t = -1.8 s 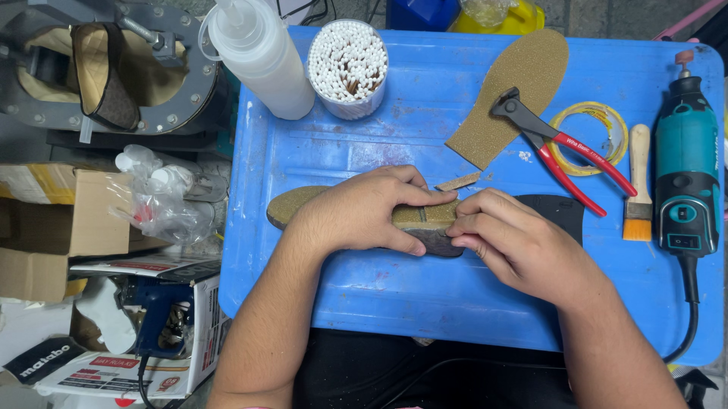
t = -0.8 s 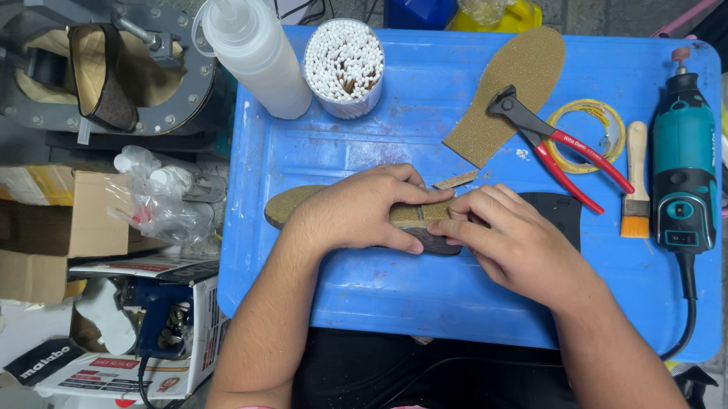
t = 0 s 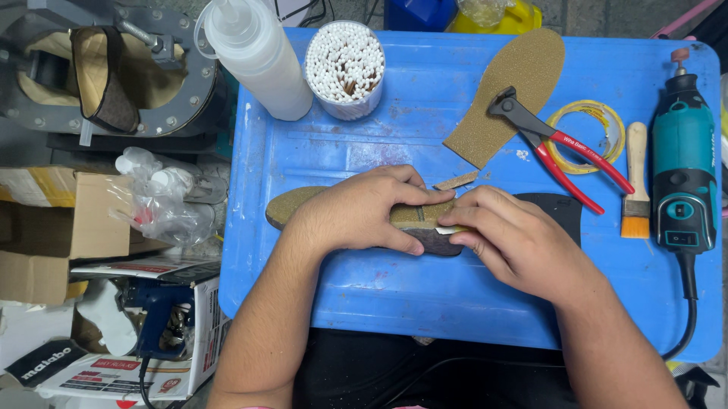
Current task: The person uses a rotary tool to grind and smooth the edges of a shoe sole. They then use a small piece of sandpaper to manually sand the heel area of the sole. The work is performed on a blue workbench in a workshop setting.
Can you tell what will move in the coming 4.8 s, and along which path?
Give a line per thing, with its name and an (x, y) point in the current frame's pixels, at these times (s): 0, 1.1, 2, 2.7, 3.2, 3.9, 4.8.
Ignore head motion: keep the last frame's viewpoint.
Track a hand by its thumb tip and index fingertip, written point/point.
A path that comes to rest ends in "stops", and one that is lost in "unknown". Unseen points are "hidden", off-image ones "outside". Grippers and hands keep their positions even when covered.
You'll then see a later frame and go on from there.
small yellow-handled blade: (448, 229) (476, 234) (474, 208) (473, 206) (473, 207) (469, 209) (468, 201)
left hand: (417, 257)/(455, 197) (419, 259)/(456, 199) (434, 226)/(444, 137) (438, 225)/(444, 133) stops
right hand: (454, 244)/(447, 224) (463, 249)/(463, 235) (458, 214)/(461, 196) (458, 211)/(460, 191) (456, 210)/(460, 190) (455, 208)/(455, 193) (460, 204)/(457, 188)

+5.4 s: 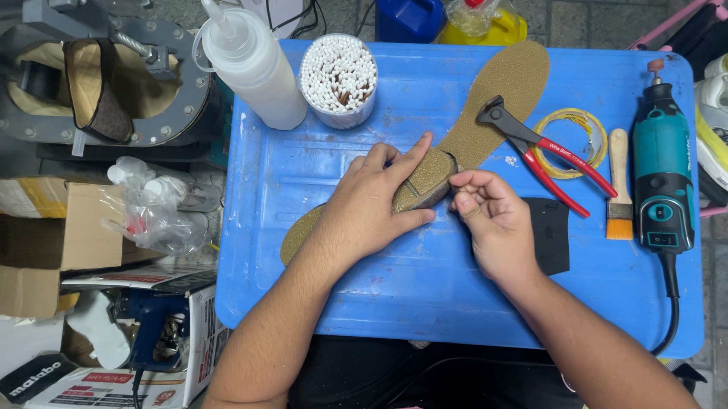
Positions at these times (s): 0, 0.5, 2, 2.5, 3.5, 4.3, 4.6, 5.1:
brown shoe with tan rubber sole: (371, 208) (370, 206) (369, 196) (371, 205) (405, 184) (378, 202) stops
small yellow-handled blade: (460, 194) (473, 184) (518, 180) (509, 196) (479, 223) (464, 226) stops
left hand: (431, 224)/(431, 135) (428, 226)/(426, 139) (422, 226)/(432, 158) (447, 229)/(434, 151) (458, 223)/(453, 140) (448, 196)/(433, 151) stops
right hand: (456, 196)/(453, 181) (470, 194)/(477, 173) (523, 190)/(519, 160) (488, 193)/(499, 171) (489, 217)/(508, 209) (469, 213)/(477, 207) stops

